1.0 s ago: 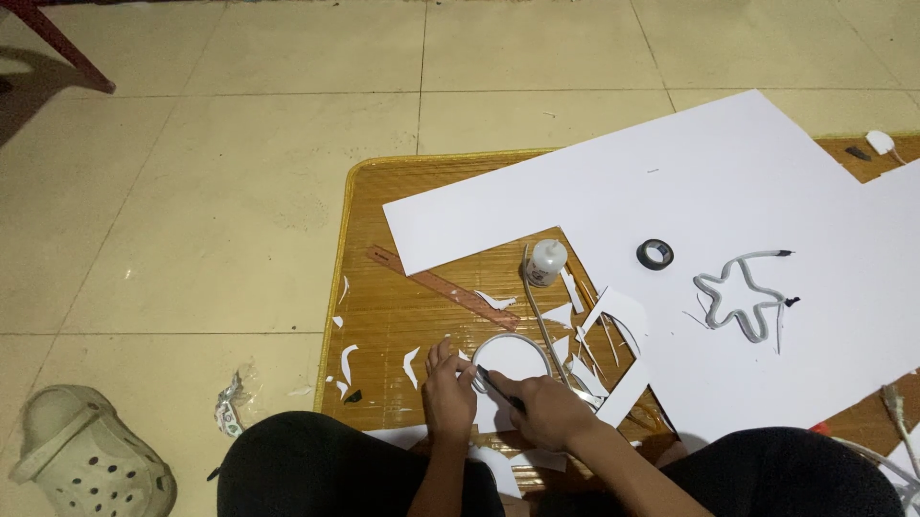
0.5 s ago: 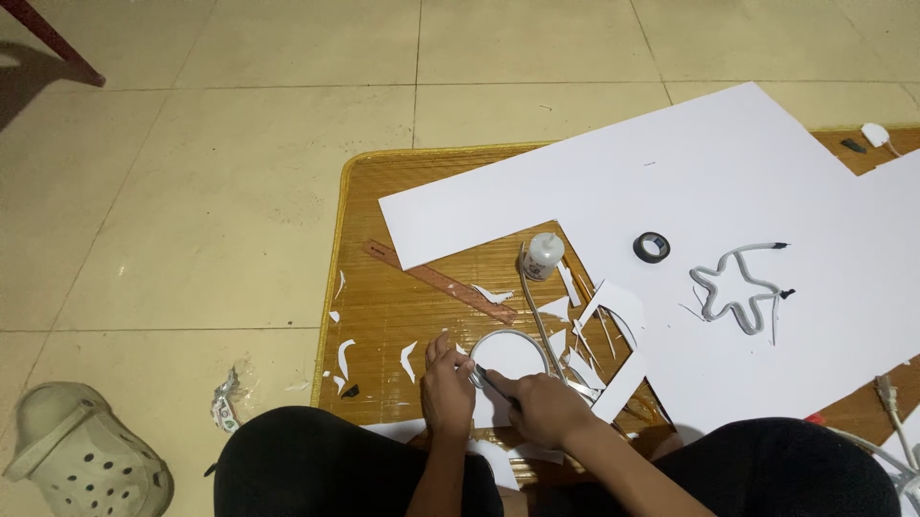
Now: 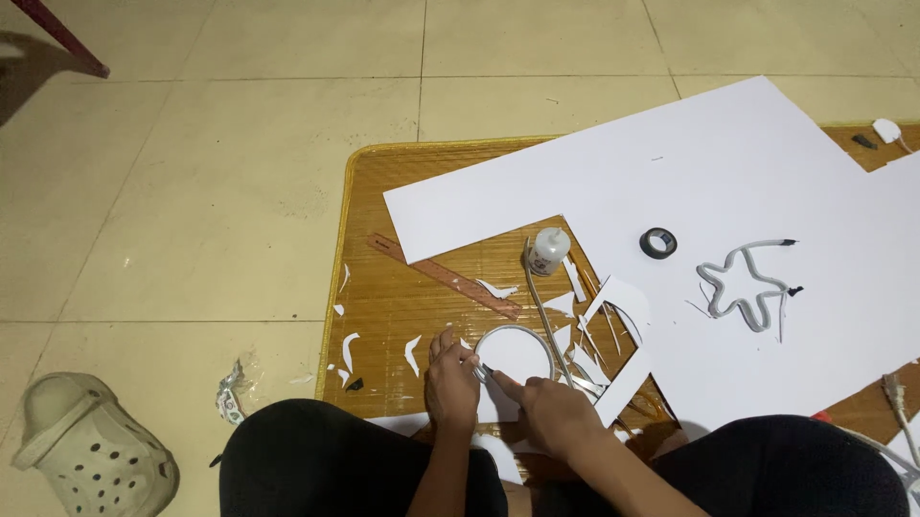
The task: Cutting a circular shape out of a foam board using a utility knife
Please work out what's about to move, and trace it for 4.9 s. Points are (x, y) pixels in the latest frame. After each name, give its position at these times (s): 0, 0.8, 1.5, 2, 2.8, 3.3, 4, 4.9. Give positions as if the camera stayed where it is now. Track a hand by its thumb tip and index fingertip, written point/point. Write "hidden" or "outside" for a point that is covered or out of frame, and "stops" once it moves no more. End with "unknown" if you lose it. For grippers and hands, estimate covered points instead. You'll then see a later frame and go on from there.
utility knife: (497, 381) (523, 375) (517, 370) (512, 375) (512, 376) (515, 380) (526, 383) (505, 401)
right hand: (523, 414)/(496, 372) (539, 400)/(512, 361) (532, 399)/(510, 356) (535, 410)/(511, 372) (541, 418)/(511, 375) (547, 418)/(515, 376) (540, 414)/(524, 373) (511, 429)/(502, 400)

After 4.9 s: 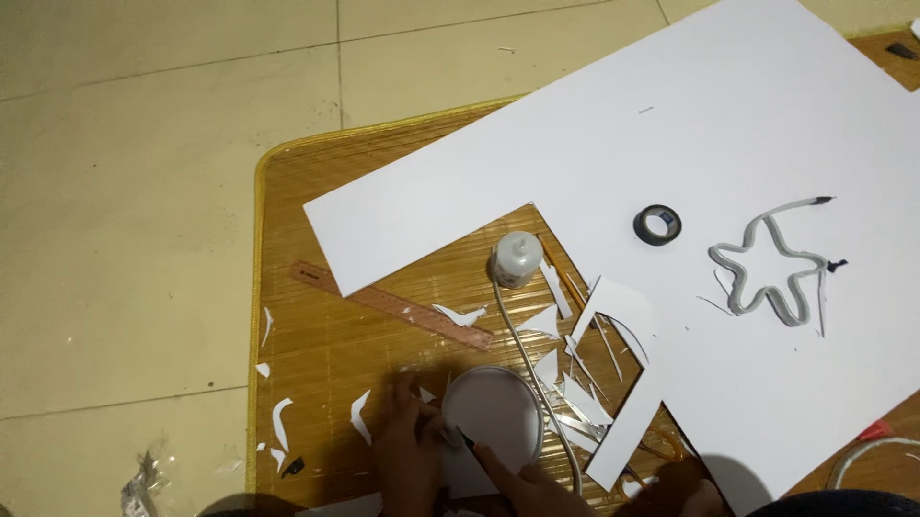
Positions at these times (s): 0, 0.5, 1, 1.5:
left hand: (441, 430)/(438, 426) (433, 427)/(416, 380) (432, 418)/(418, 378) (435, 417)/(421, 373)
right hand: (486, 491)/(475, 448) (503, 500)/(485, 446) (506, 493)/(480, 445) (507, 493)/(486, 446)

